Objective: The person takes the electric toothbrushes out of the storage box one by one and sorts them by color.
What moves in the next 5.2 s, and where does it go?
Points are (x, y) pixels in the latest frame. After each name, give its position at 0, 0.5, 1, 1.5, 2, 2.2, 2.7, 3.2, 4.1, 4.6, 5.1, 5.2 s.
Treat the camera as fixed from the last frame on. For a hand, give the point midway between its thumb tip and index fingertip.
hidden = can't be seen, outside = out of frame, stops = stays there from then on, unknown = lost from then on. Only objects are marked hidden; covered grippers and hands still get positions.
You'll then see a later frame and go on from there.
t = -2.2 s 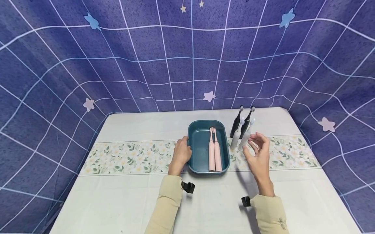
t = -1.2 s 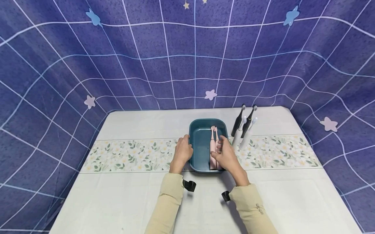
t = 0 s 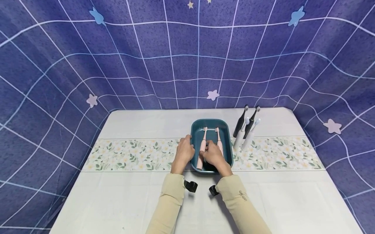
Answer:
pink electric toothbrush: (202, 149) (200, 149) (199, 149) (201, 144) (205, 137) (206, 136) (212, 134) (222, 133) (243, 142) (242, 146) stops
right hand: (199, 147) (196, 147) (195, 148) (197, 143) (201, 136) (202, 136) (208, 135) (218, 135) (240, 142) (238, 147) stops

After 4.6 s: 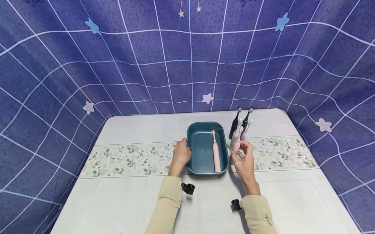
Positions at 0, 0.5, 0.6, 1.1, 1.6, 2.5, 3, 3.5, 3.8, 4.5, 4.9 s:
pink electric toothbrush: (216, 153) (216, 153) (216, 153) (216, 153) (216, 153) (216, 153) (216, 153) (216, 153) (216, 153) (211, 149) (208, 148)
right hand: (232, 148) (233, 149) (233, 150) (232, 150) (235, 150) (233, 152) (219, 149) (215, 147) (213, 146) (210, 145) (207, 147)

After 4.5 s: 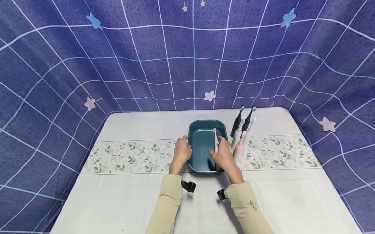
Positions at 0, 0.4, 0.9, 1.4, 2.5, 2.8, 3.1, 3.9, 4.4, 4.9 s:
pink electric toothbrush: (217, 150) (214, 149) (211, 150) (209, 149) (206, 145) (206, 142) (207, 140) (214, 147) (227, 157) (243, 156)
right hand: (211, 143) (209, 145) (207, 148) (205, 149) (202, 143) (203, 140) (204, 140) (211, 148) (224, 159) (240, 158)

